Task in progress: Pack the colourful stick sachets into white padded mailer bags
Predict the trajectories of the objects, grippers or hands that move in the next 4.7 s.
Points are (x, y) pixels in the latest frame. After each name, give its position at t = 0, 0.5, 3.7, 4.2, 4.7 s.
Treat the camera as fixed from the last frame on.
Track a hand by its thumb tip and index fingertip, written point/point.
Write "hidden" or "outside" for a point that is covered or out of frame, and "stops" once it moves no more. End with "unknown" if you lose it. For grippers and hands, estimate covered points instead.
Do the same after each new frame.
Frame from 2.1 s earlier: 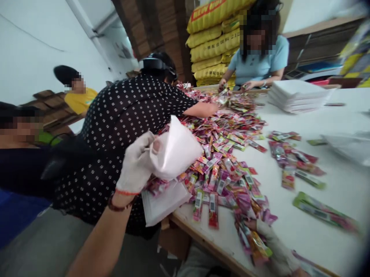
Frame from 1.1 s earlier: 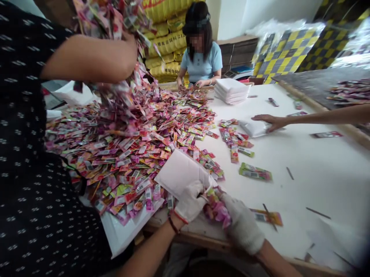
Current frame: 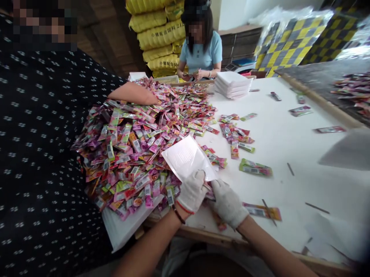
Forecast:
white padded mailer bag: (188, 160) (188, 159) (230, 169) (229, 178) (225, 176)
left hand: (202, 181)/(203, 178) (206, 185)/(206, 183) (250, 195)/(252, 197) (241, 180)/(245, 169) (237, 191)/(243, 175)

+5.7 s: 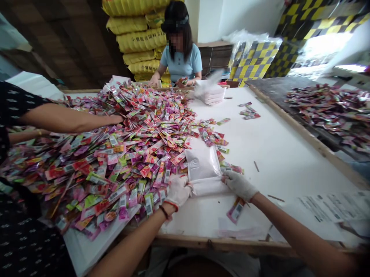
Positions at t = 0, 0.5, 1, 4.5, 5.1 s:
white padded mailer bag: (203, 168) (232, 169) (302, 143) stops
left hand: (190, 185)/(189, 188) (196, 179)/(195, 184) unknown
right hand: (223, 179)/(223, 178) (235, 173)/(232, 176) (228, 171)/(226, 169) (202, 160)/(196, 157) (208, 172)/(204, 166)

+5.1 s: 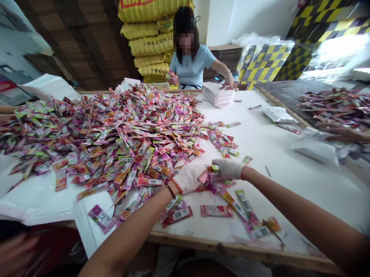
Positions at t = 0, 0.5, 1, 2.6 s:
left hand: (200, 176)/(204, 173) (186, 170)/(186, 168) (200, 169)/(199, 166) unknown
right hand: (217, 174)/(214, 168) (215, 177)/(214, 171) (218, 173)/(216, 168) (215, 182)/(214, 175)

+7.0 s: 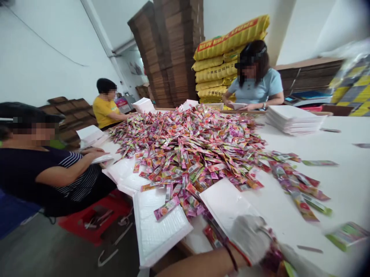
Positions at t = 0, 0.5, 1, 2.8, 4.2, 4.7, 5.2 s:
white padded mailer bag: (228, 209) (231, 205) (243, 197) (285, 186) (262, 217) (267, 217) (270, 215)
bunch of colourful stick sachets: hidden (281, 254) (278, 250) (313, 168) hidden hidden hidden
left hand: (272, 235)/(271, 243) (281, 245)/(282, 248) (267, 235)/(267, 235) (284, 157)/(271, 161) (303, 257)/(305, 251) (295, 271)/(295, 250) (247, 227)/(245, 229)

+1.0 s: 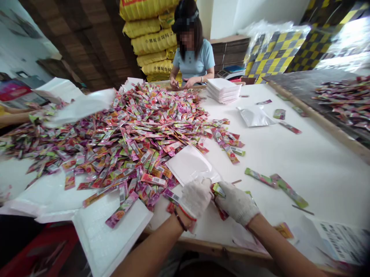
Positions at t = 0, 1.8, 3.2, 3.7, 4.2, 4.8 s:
white padded mailer bag: (192, 166) (215, 147) (207, 175) (210, 174) (212, 172) (225, 153)
bunch of colourful stick sachets: (218, 194) (224, 127) hidden hidden hidden hidden
left hand: (209, 188)/(210, 188) (207, 123)/(198, 129) (231, 190)/(232, 185) (227, 202)/(227, 188) (198, 189)/(196, 191) (206, 162)/(205, 161)
right hand: (218, 193)/(217, 189) (246, 120)/(259, 130) (219, 213)/(214, 216) (248, 223)/(235, 216) (237, 190)/(234, 193) (242, 160)/(240, 160)

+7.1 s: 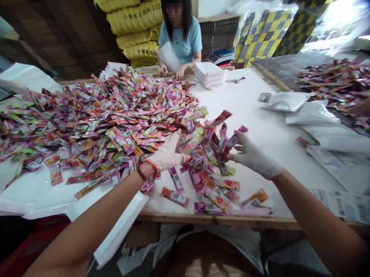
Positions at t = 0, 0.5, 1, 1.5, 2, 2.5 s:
loose heap of colourful stick sachets: (208, 152) (206, 164) (198, 158) (194, 154) (199, 155) (202, 155)
left hand: (186, 154)/(180, 133) (190, 159)/(189, 161) (180, 151)/(180, 145) (181, 160)/(180, 157) (196, 164)/(196, 160) (193, 162)/(192, 160)
right hand: (228, 155)/(232, 135) (218, 159)/(215, 162) (217, 155)/(213, 154) (202, 152)/(202, 151) (199, 143)/(199, 140) (211, 145)/(211, 139)

